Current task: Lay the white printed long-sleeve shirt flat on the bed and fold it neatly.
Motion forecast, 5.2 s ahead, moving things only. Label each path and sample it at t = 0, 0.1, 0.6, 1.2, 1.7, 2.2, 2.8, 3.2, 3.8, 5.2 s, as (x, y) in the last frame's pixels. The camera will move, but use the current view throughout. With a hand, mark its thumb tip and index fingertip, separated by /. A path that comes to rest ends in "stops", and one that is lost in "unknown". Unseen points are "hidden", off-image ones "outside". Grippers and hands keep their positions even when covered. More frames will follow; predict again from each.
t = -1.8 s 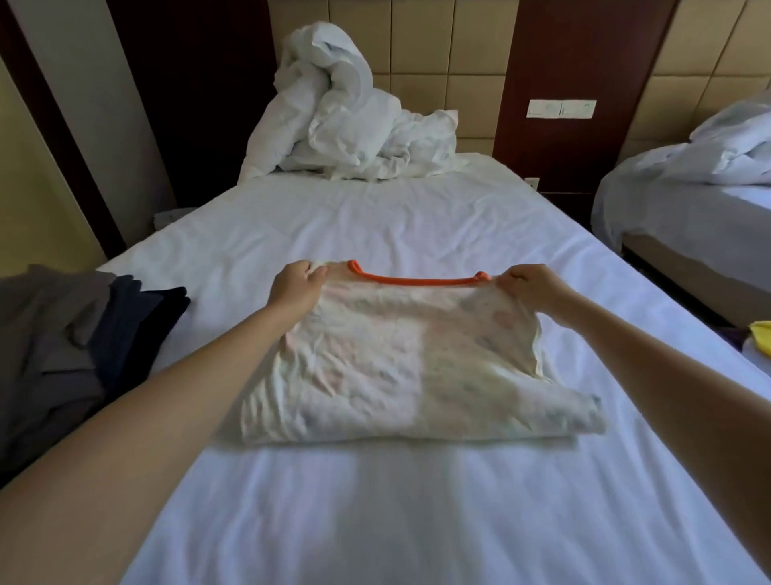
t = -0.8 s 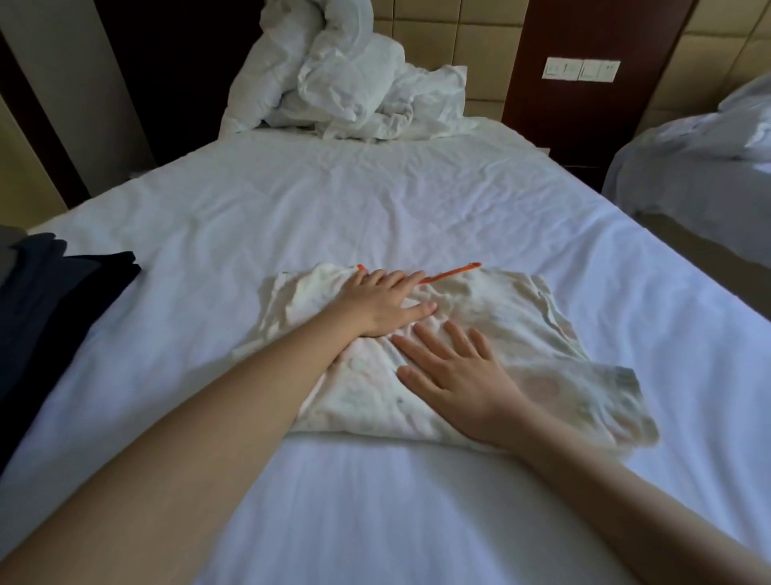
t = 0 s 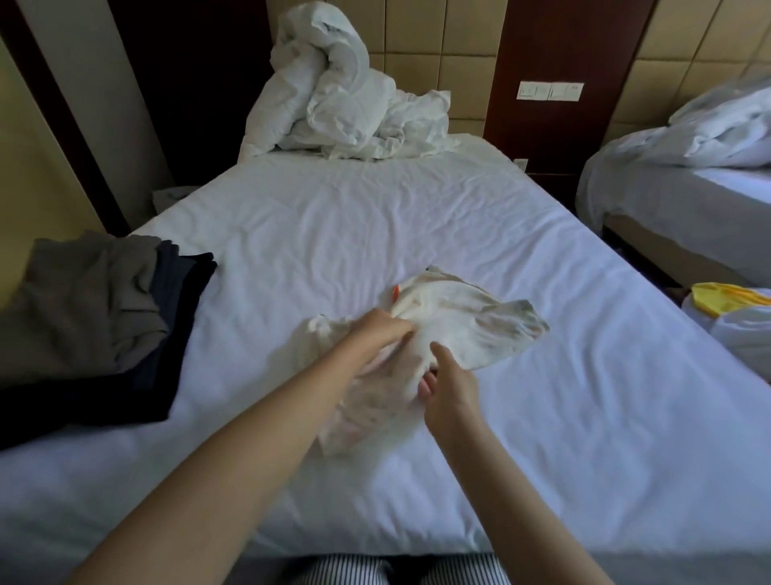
white printed shirt with orange collar: (416, 347) (412, 361) (404, 363) (425, 306) (416, 360) (416, 371) (416, 368) (417, 378) (409, 368) (377, 364)
left hand: (410, 320)/(393, 324) (413, 315)/(406, 328) (339, 270)/(346, 271) (333, 377)/(327, 328) (330, 372)/(317, 359) (370, 316)/(364, 303) (359, 300)/(354, 299) (423, 353)/(425, 323) (362, 349)/(355, 325) (356, 367)/(322, 341)
right hand: (425, 349)/(426, 350) (422, 352)/(421, 355) (491, 280)/(489, 292) (496, 351)/(514, 350) (501, 388)/(507, 386) (476, 300)/(478, 330) (484, 297)/(484, 314) (433, 351)/(430, 324) (459, 442)/(439, 371) (393, 348)/(410, 330)

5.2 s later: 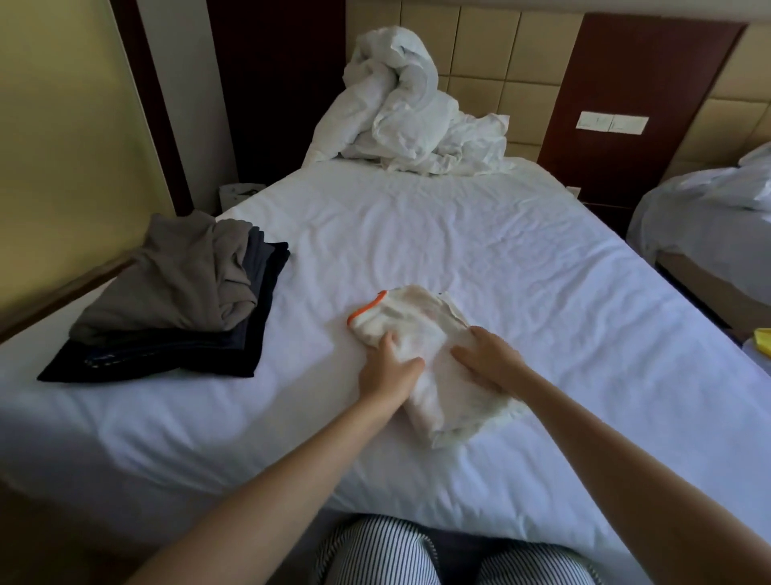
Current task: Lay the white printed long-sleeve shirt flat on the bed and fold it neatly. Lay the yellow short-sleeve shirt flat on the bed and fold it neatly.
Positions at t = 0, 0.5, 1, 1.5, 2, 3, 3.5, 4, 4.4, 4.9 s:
white printed shirt with orange collar: (431, 359) (362, 311) (159, 205) (158, 261) (185, 271) stops
left hand: (418, 356)/(386, 330) (346, 295)/(331, 251) (138, 196)/(131, 157) (200, 213)/(208, 208) (204, 246)/(210, 234) (384, 349)/(395, 348) (668, 408)/(673, 395) outside outside outside
right hand: (451, 345)/(466, 331) (399, 283)/(400, 281) (211, 196)/(219, 194) (164, 284)/(191, 261) (176, 308)/(201, 274) (449, 357)/(436, 346) (746, 428)/(731, 409) outside outside outside

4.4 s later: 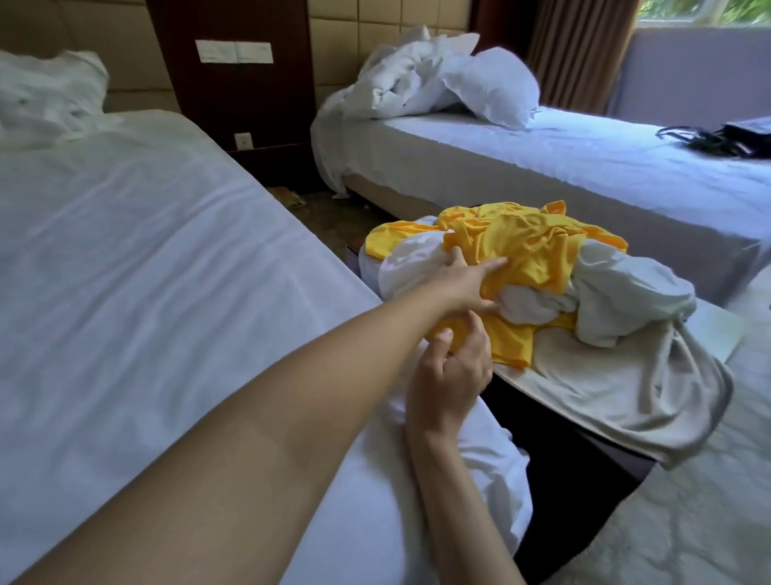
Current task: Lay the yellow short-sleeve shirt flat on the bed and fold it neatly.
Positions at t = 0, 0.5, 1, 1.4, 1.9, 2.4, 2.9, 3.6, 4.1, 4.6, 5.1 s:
yellow short-sleeve shirt: (520, 245) (512, 245) (445, 330) (287, 501) outside hidden outside hidden hidden hidden hidden
left hand: (495, 300)/(499, 253) (437, 304)/(437, 310) (344, 431)/(348, 436) (326, 433)/(320, 419) outside outside outside unknown
right hand: (450, 333)/(469, 310) (463, 330)/(487, 307) (413, 389)/(429, 335) (250, 571)/(241, 533) outside/(21, 433) outside outside/(87, 380) (15, 519)/(9, 400) unknown

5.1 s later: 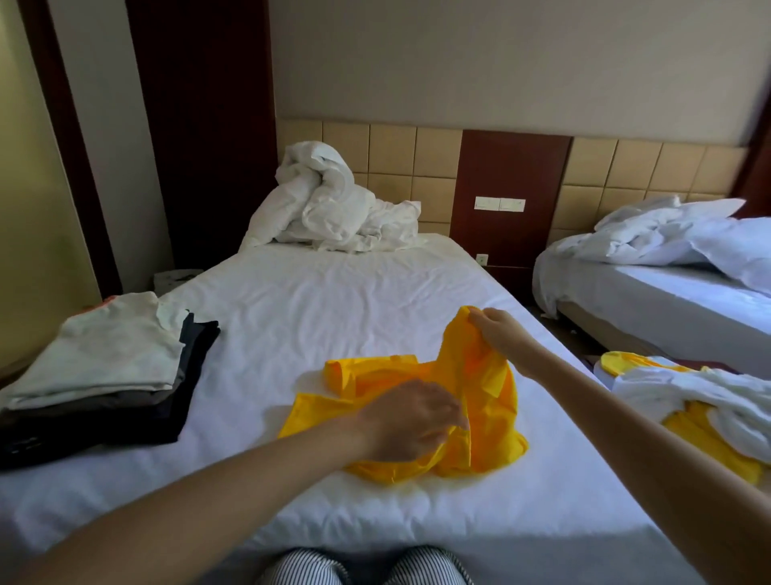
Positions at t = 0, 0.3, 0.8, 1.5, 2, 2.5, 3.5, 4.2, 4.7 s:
yellow short-sleeve shirt: (446, 392) (437, 406) (405, 361) (390, 331) (396, 376) (389, 381) (400, 421) (385, 209) (388, 345)
left hand: (443, 434)/(458, 423) (414, 468)/(417, 438) (350, 322)/(326, 315) (303, 241)/(307, 240) (333, 334)/(310, 367) (302, 370)/(307, 378) (313, 434)/(314, 436) (307, 173)/(304, 158) (321, 406)/(330, 387)
right hand: (468, 307)/(469, 325) (481, 341)/(471, 325) (504, 298)/(483, 296) (459, 252)/(451, 255) (482, 323)/(464, 323) (455, 365)/(459, 366) (452, 404)/(445, 402) (463, 186)/(453, 170) (429, 403)/(442, 371)

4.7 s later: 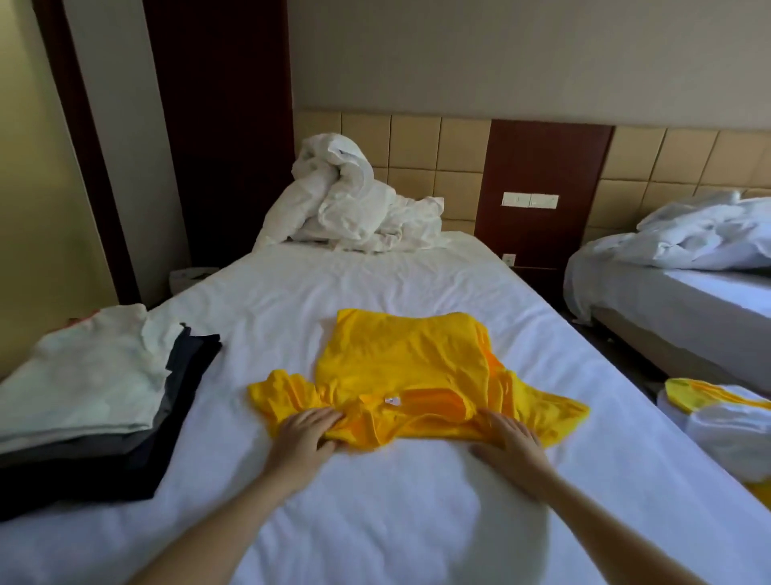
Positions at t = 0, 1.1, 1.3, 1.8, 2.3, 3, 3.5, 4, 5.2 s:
yellow short-sleeve shirt: (412, 374) (411, 446) (412, 441) (421, 468) (408, 440) (429, 448) (415, 447) (409, 431) (403, 442)
left hand: (330, 446)/(342, 421) (316, 544)/(326, 517) (292, 500)/(308, 478) (400, 549)/(393, 525) (590, 543)/(557, 473) (614, 536)/(606, 514) (473, 511)/(464, 497) (477, 420)/(454, 404) (438, 444)/(428, 435)
right hand: (462, 449)/(477, 405) (513, 556)/(501, 534) (537, 520)/(533, 514) (553, 527)/(537, 510) (574, 434)/(588, 433) (645, 445)/(649, 444) (521, 494)/(519, 460) (550, 560)/(512, 505) (557, 578)/(505, 521)

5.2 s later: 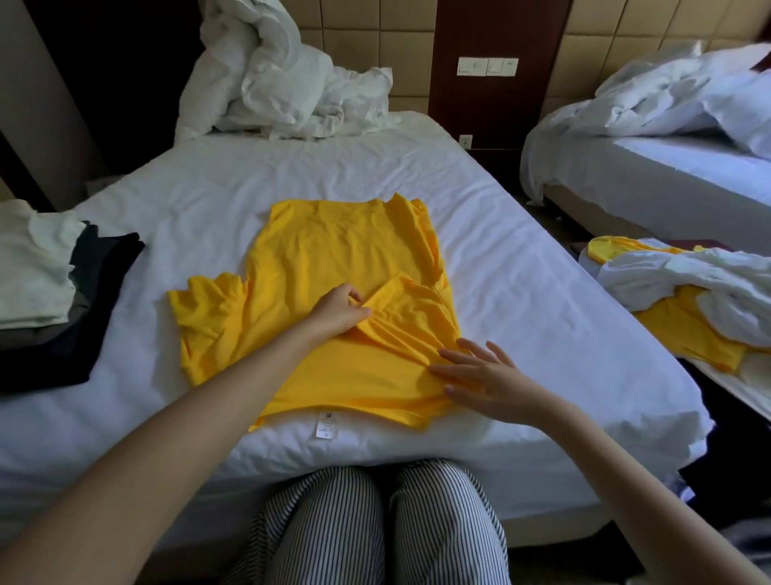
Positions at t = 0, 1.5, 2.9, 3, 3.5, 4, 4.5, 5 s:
yellow short-sleeve shirt: (331, 308) (322, 308) (334, 312) (331, 314) (329, 313) (332, 313) (336, 318) (337, 327)
left hand: (370, 309)/(361, 303) (238, 342)/(243, 342) (234, 368)/(240, 347) (231, 365)/(243, 356) (212, 344)/(233, 334) (257, 393)/(267, 361) (229, 409)/(258, 370) (224, 403)/(241, 395)
right hand: (452, 386)/(425, 359) (252, 406)/(240, 412) (283, 289)/(299, 279) (291, 316)/(297, 280) (327, 329)/(324, 301) (336, 388)/(346, 357) (416, 427)/(424, 371) (461, 386)/(455, 394)

